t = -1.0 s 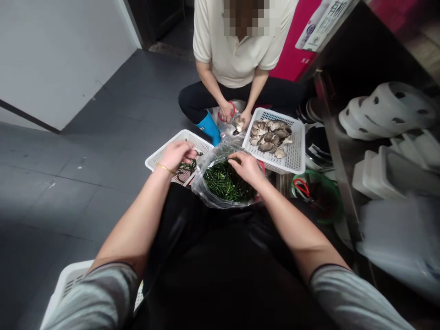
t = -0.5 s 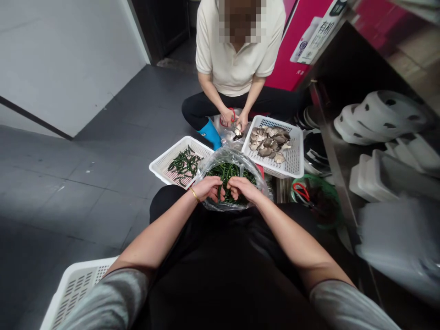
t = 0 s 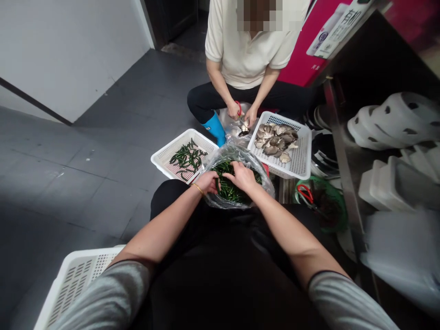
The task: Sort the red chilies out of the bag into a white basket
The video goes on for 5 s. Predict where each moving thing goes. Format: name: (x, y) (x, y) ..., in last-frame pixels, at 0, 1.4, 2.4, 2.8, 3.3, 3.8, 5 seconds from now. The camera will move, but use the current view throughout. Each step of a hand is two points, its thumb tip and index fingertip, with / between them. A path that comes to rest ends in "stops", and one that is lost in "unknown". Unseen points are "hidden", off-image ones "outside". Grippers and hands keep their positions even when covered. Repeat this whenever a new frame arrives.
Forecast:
bunch of green chilies: (216, 183) (221, 184) (208, 171) (207, 169) (208, 167) (217, 170) (214, 170)
left hand: (221, 176)/(221, 180) (230, 186)/(224, 189) (209, 162)/(208, 163) (213, 164)/(212, 164) (215, 161)/(215, 164) (227, 168)/(223, 174) (219, 172)/(213, 165)
right hand: (223, 173)/(230, 166) (227, 180)/(227, 175) (227, 176)/(228, 176) (245, 180)/(241, 173) (228, 174)/(230, 175) (229, 173)/(229, 179) (228, 175)/(224, 173)

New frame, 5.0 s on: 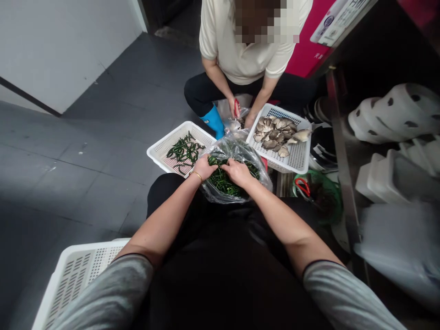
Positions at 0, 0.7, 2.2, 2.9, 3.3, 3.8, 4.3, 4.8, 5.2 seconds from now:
bunch of green chilies: (212, 163) (209, 162) (216, 164) (220, 164) (213, 162) (218, 171) (215, 167) (211, 162) (194, 153)
left hand: (217, 166)/(212, 158) (221, 163)/(214, 163) (225, 169)/(221, 163) (227, 167)/(225, 163) (224, 165)/(221, 164) (235, 177)/(227, 179) (229, 170)/(224, 170) (226, 164)/(217, 163) (208, 148)/(201, 151)
right hand: (227, 169)/(222, 167) (225, 174)/(221, 169) (229, 172)/(229, 169) (232, 168)/(232, 170) (230, 172)/(229, 172) (230, 168)/(231, 169) (234, 192)/(226, 188) (239, 166)/(240, 154) (202, 199)/(201, 196)

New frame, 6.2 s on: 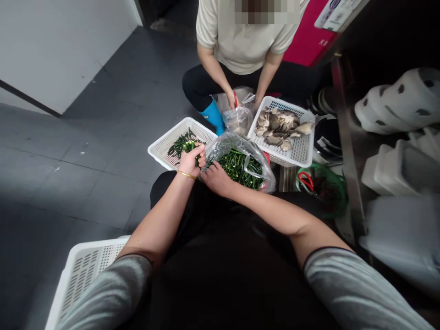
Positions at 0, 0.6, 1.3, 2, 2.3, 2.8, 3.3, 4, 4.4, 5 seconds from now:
bunch of green chilies: (192, 148) (210, 171) (218, 174) (189, 143) stops
bunch of green chilies: hidden hidden hidden hidden hidden (227, 183) (233, 167) (221, 162) (219, 144) (226, 167)
left hand: (207, 146)/(201, 147) (220, 182)/(217, 178) (227, 185)/(225, 179) (196, 132)/(192, 135) (210, 138)/(205, 134) (236, 185)/(228, 185) (242, 167)/(238, 169) (229, 165)/(227, 159) (224, 150)/(223, 135) (239, 161)/(231, 164)
right hand: (206, 179)/(205, 178) (243, 177)/(239, 176) (281, 146)/(281, 139) (241, 162)/(243, 163) (243, 153)/(247, 159) (237, 165)/(236, 171) (240, 160)/(242, 164) (247, 160)/(250, 151) (256, 152)/(255, 150) (240, 158)/(239, 156)

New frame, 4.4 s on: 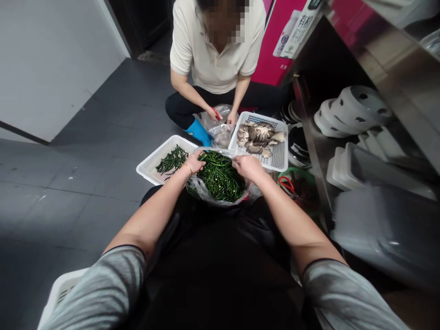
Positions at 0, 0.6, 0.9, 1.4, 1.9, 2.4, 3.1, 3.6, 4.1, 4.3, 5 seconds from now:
bunch of green chilies: (201, 159) (208, 180) (208, 182) (200, 177) (202, 169) (201, 171) (212, 176) (205, 187) (198, 172) (198, 173) (209, 173)
left hand: (206, 165)/(204, 152) (219, 174)/(212, 177) (216, 172)/(211, 178) (206, 169)/(205, 170) (213, 167)/(210, 170) (211, 169)/(209, 173) (220, 186)/(213, 182) (214, 196)/(208, 193) (209, 173)/(201, 176) (210, 172)/(202, 176) (217, 178)/(209, 178)
right hand: (233, 164)/(233, 162) (222, 171)/(222, 168) (212, 189)/(214, 189) (213, 164)/(216, 163) (211, 177)/(214, 179) (214, 174)/(220, 180) (217, 176)/(223, 178) (211, 186)/(220, 193) (227, 172)/(229, 170) (227, 172)/(229, 173) (219, 172)/(220, 175)

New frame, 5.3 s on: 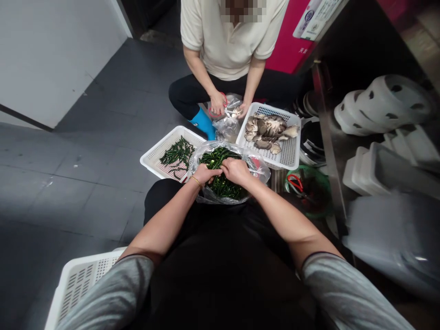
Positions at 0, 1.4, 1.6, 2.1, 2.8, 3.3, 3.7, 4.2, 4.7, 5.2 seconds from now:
bunch of green chilies: (208, 165) (205, 162) (214, 165) (210, 164) (217, 169) (220, 173) (209, 166) (215, 172) (208, 167) (213, 166)
left hand: (224, 171)/(216, 174) (218, 165)/(211, 165) (226, 171)/(220, 168) (222, 172)/(215, 167) (224, 179)/(221, 175) (221, 183)/(223, 178) (216, 171)/(212, 167) (222, 180)/(219, 175) (220, 168)/(216, 166) (223, 172)/(221, 162)
right hand: (224, 165)/(225, 168) (226, 171)/(229, 174) (227, 163)/(228, 169) (223, 184)/(230, 181) (220, 169)/(224, 172) (223, 170)/(227, 174) (220, 189)/(219, 187) (226, 171)/(227, 171) (226, 167)/(229, 170) (230, 166)/(229, 169)

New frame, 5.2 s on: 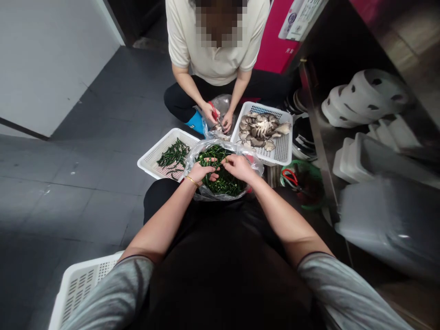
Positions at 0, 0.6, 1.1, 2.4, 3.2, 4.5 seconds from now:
bunch of green chilies: (208, 164) (204, 163) hidden (168, 158) stops
left hand: (217, 169)/(216, 160) (216, 170)/(212, 168) unknown
right hand: (224, 163)/(223, 166) (213, 159)/(216, 165) (225, 163)/(225, 161) (214, 176)/(214, 172) (209, 159)/(212, 167) (207, 168)/(206, 161)

